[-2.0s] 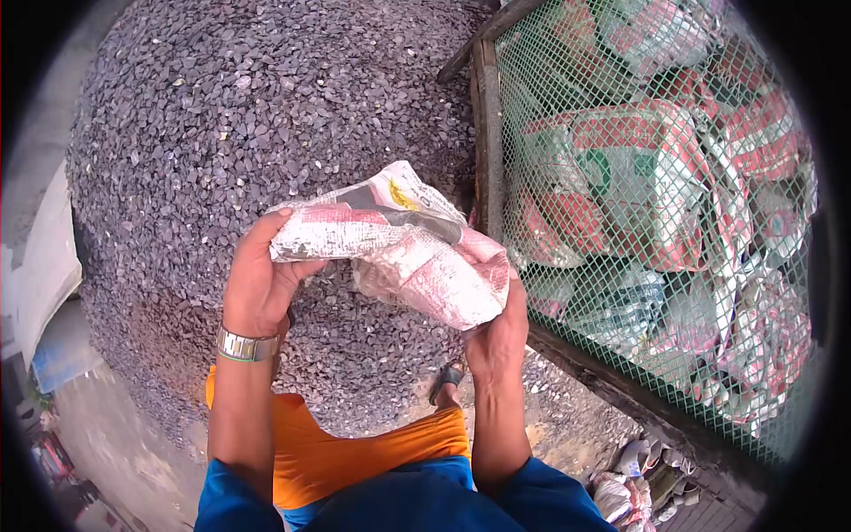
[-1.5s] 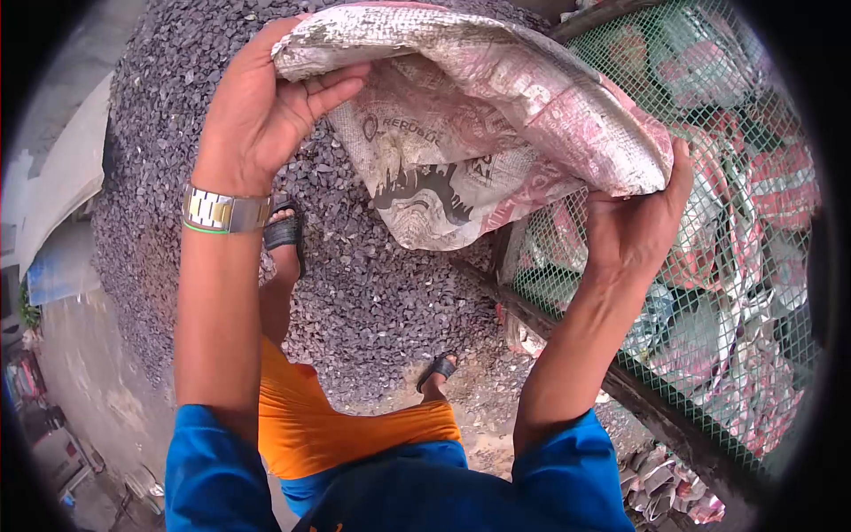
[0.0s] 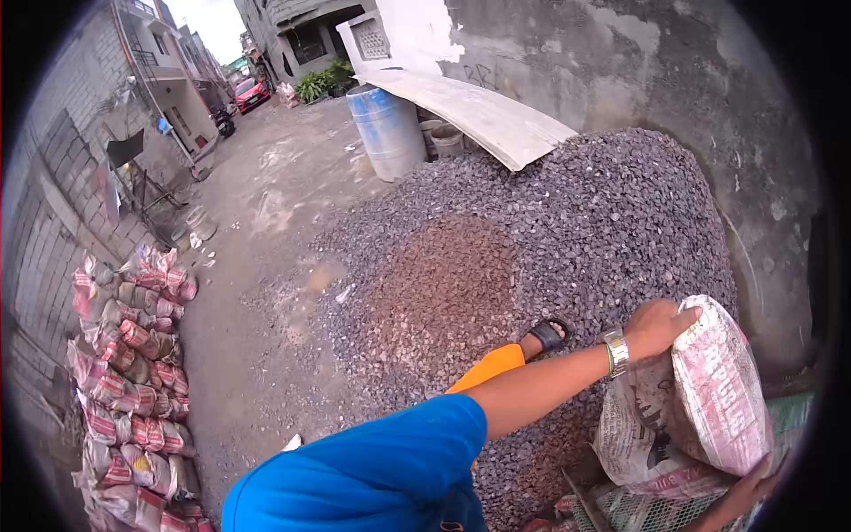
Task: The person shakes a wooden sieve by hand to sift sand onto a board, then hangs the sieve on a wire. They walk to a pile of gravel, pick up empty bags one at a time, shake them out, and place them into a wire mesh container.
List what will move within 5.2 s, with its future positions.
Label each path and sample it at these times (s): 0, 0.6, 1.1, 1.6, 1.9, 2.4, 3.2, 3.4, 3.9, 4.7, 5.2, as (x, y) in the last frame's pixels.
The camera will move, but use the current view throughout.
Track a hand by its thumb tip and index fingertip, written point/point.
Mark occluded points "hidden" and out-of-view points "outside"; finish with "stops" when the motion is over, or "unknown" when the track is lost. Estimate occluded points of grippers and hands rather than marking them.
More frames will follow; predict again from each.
white and pink woven cement sack: (685, 399) (646, 419) (641, 364) (542, 433) (429, 408) (267, 456) hidden hidden hidden hidden hidden
left hand: (692, 312)/(658, 329) (634, 359)/(606, 368) (643, 343)/(626, 346) (426, 392)/(437, 400) (284, 392)/(298, 403) (208, 489)/(214, 496) (393, 488)/(399, 476) outside outside outside outside

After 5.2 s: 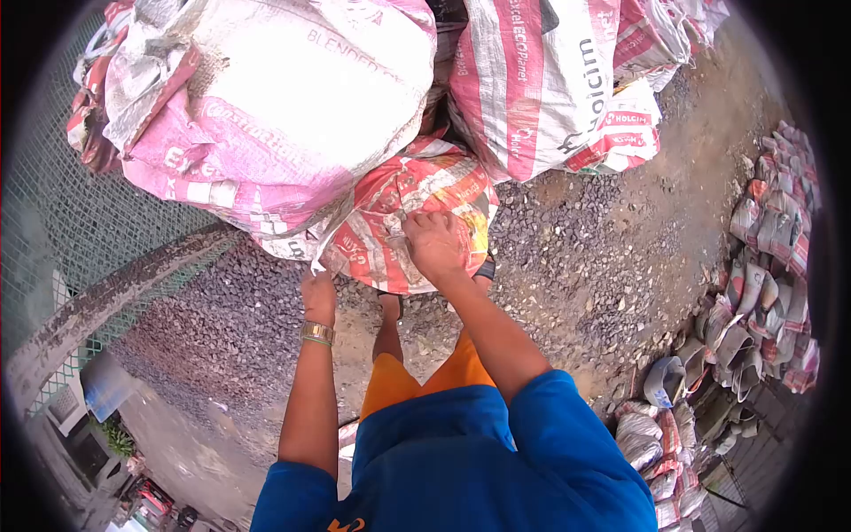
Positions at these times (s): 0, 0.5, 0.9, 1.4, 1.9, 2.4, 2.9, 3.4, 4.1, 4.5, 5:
red and white Holcim sack: (412, 219) (412, 252) (413, 253) (427, 235) (414, 232) (424, 231) (432, 216) (426, 231) (422, 275) (412, 336) (403, 375)
left hand: (321, 256)/(321, 259) (306, 241)/(316, 257) (307, 244)/(317, 260) (322, 269)/(313, 251) (335, 301)/(337, 295) (349, 281)/(342, 268) (359, 291)/(338, 268) (351, 286)/(354, 272) (339, 356)/(362, 343) (358, 386)/(374, 383) (366, 400)/(381, 403)
right hand: (414, 239)/(409, 223) (416, 351)/(410, 340) (414, 258)/(402, 241) (505, 212)/(499, 189) (427, 202)/(412, 202) (432, 204)/(436, 223) (436, 192)/(436, 175) (427, 214)/(417, 212) (449, 272)/(440, 266) (435, 351)/(438, 353) (417, 376)/(416, 370)

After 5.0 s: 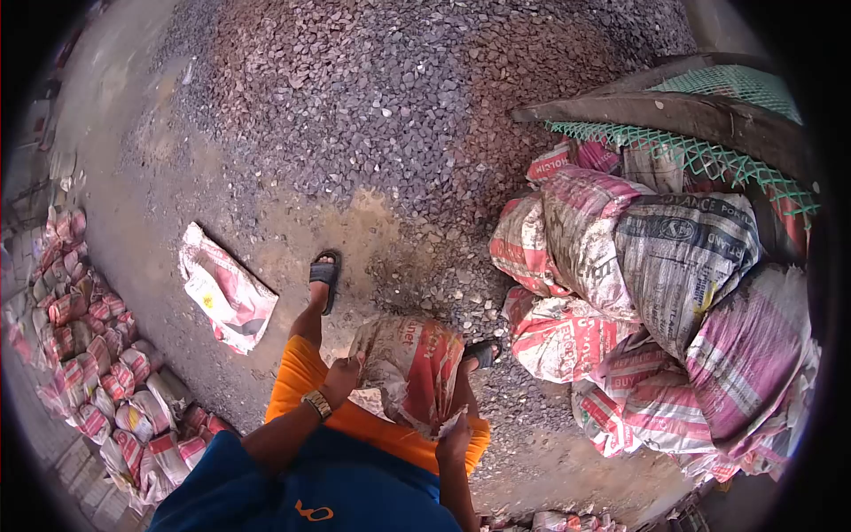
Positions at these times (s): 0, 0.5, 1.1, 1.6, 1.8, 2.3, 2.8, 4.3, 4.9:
red and white Holcim sack: (407, 372) (402, 200) (402, 200) (409, 198) (412, 196) (405, 183) (399, 124) outside outside
left hand: (362, 350)/(360, 364) (331, 207)/(317, 206) (355, 257)/(335, 261) (371, 241)/(369, 242) (370, 244)/(367, 246) (360, 230)/(359, 235) (358, 94)/(363, 105) outside outside
right hand: (454, 416)/(456, 408) (448, 269)/(470, 264) (448, 280)/(472, 288) (470, 262)/(461, 268) (465, 261)/(460, 271) (455, 262)/(452, 269) (513, 199)/(499, 187) unknown

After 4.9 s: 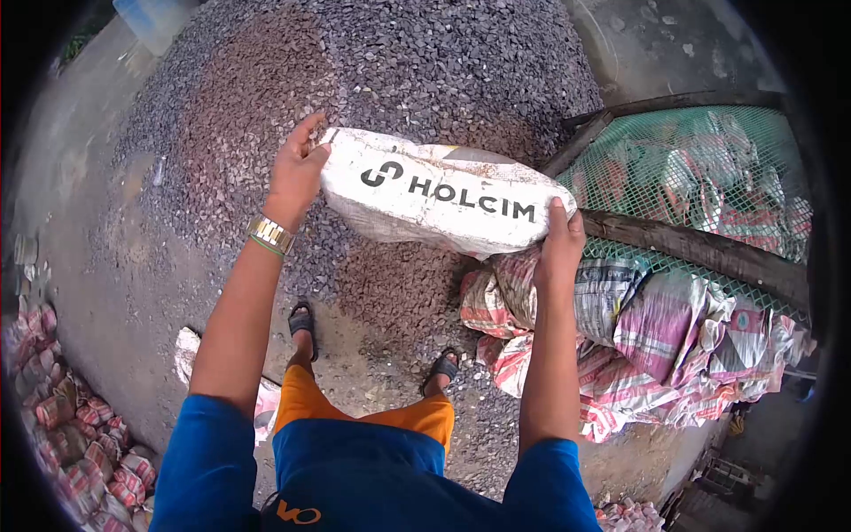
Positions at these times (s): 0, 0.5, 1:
red and white Holcim sack: (445, 194) (383, 267) (164, 412)
left hand: (327, 150)/(325, 119) (264, 298)/(246, 279) (165, 465)/(150, 462)
right hand: (555, 200)/(547, 195) (455, 235)/(452, 236) (207, 390)/(205, 378)

